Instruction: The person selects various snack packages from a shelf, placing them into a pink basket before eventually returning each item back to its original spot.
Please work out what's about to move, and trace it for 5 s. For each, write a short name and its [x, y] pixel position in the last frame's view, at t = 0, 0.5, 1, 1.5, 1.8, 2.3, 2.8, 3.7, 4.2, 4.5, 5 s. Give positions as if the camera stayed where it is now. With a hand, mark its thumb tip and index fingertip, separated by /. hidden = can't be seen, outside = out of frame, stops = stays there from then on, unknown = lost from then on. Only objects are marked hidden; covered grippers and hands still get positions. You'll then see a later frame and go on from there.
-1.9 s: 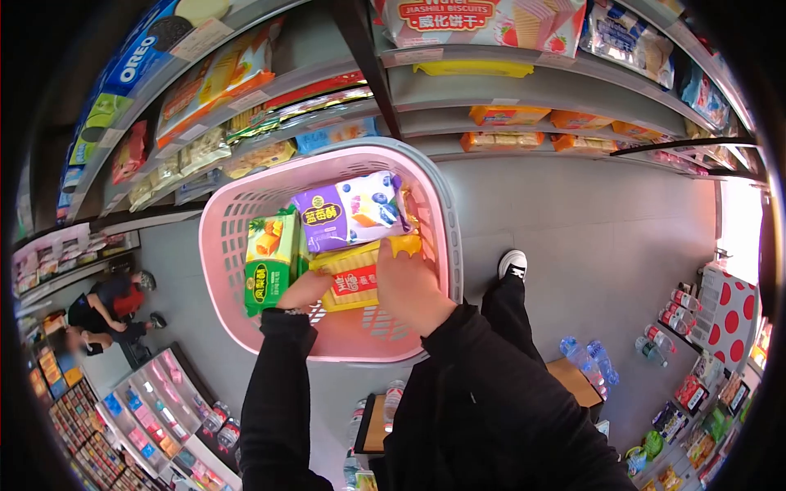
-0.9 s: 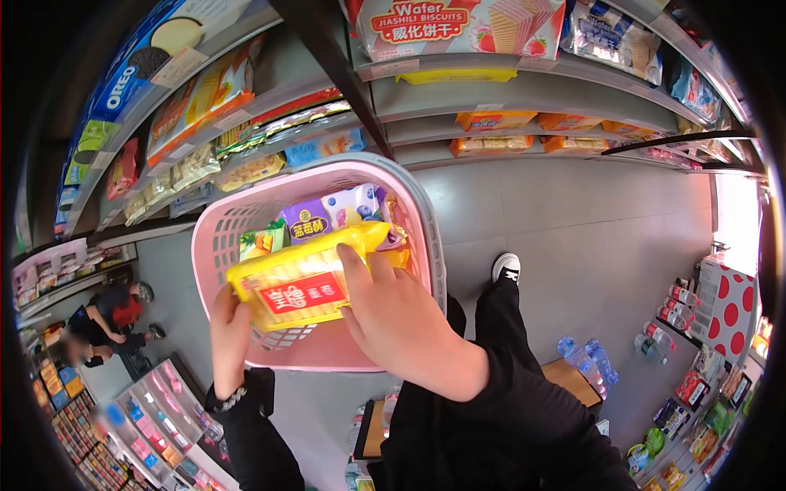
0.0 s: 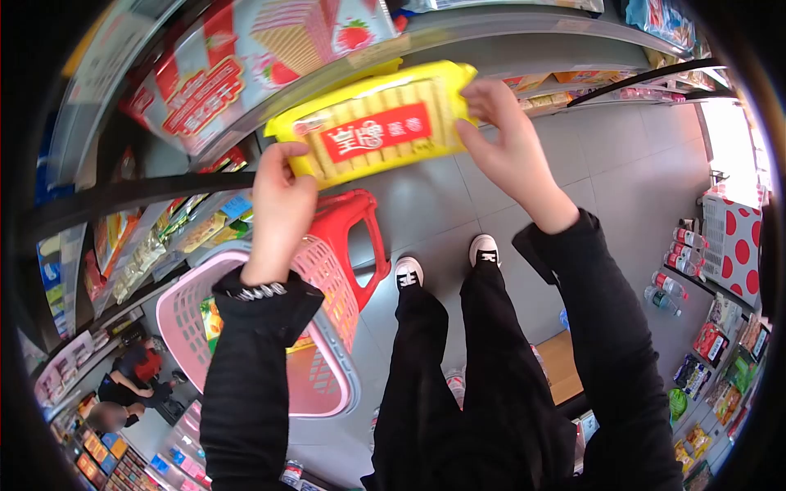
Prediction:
yellow egg roll pack: [372, 124] [356, 94] [336, 94] [323, 90] stops
left hand: [304, 178]/[303, 146] [305, 143]/[295, 95] [306, 139]/[291, 119] [277, 123]/[269, 104] [275, 129]/[268, 116] [280, 134]/[272, 119] [282, 133]/[271, 117] [239, 327]/[252, 322] [279, 353]/[278, 355] [257, 350]/[260, 347] [239, 360]/[240, 347]
right hand: [461, 123]/[471, 94] [413, 74]/[408, 49] [394, 68]/[396, 51] [354, 39]/[354, 23] [382, 48]/[375, 23] [392, 71]/[389, 59] [374, 57]/[381, 37] [400, 322]/[382, 293] [266, 359]/[266, 353] [277, 336]/[278, 321] [280, 330]/[281, 312]

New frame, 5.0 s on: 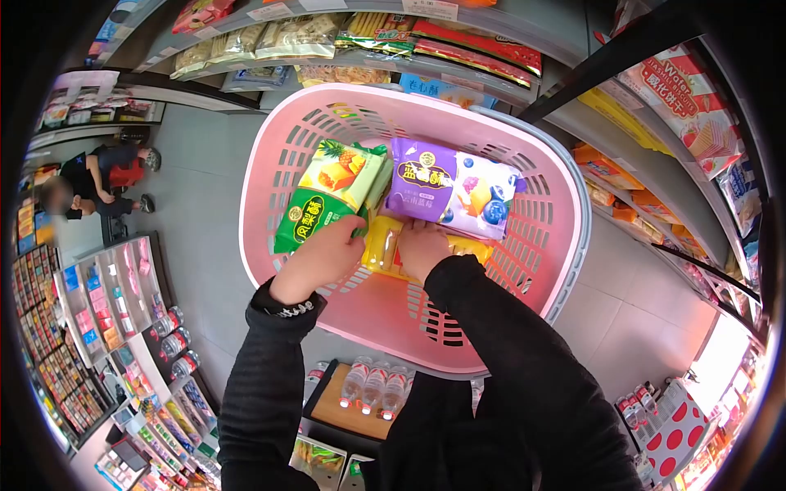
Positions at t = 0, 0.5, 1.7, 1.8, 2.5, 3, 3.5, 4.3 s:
yellow egg roll pack: [424, 252] [422, 253] [396, 248] [401, 250] [420, 269] [646, 296] [669, 294] [650, 158]
left hand: [354, 240]/[358, 225] [346, 232]/[350, 217] [338, 271]/[338, 213] [341, 270]/[339, 203] [262, 276]/[273, 227] [611, 342]/[559, 236] [677, 295]/[671, 261] [616, 131]/[610, 122]
right hand: [402, 240]/[412, 223] [403, 253]/[404, 241] [414, 259]/[418, 231] [425, 278]/[417, 236] [571, 279]/[566, 227] [688, 316]/[685, 295] [682, 315]/[681, 307] [677, 201]/[678, 190]

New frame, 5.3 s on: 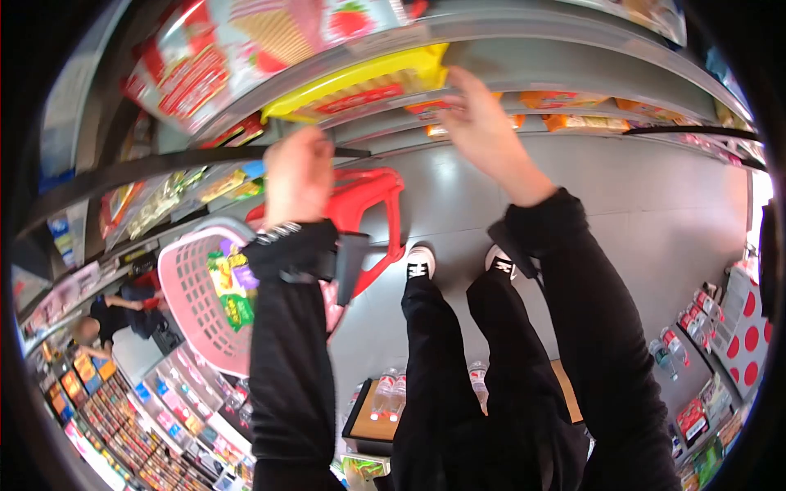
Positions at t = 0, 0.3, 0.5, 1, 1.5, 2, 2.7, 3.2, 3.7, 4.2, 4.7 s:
purple blueberry pastry pack: [241, 268] [241, 268] [241, 268] [252, 259] [236, 281] [211, 325] [570, 84] [534, 60] [513, 64] [492, 65] [483, 64]
left hand: [311, 132]/[310, 134] [297, 312]/[308, 262] [230, 329]/[236, 305] [236, 264]/[242, 253] [220, 289]/[224, 275] [207, 380]/[179, 332] [533, 109]/[504, 64] [514, 77]/[475, 42] [503, 88]/[455, 57] [479, 82]/[440, 58] [485, 173]/[465, 135]
right hand: [444, 111]/[448, 70] [419, 243]/[415, 201] [316, 337]/[292, 309] [253, 278]/[271, 244] [249, 307]/[261, 276] [280, 365]/[278, 326] [622, 112]/[623, 99] [596, 66]/[590, 55] [574, 83]/[573, 62] [556, 86]/[554, 61] [569, 117]/[569, 94]

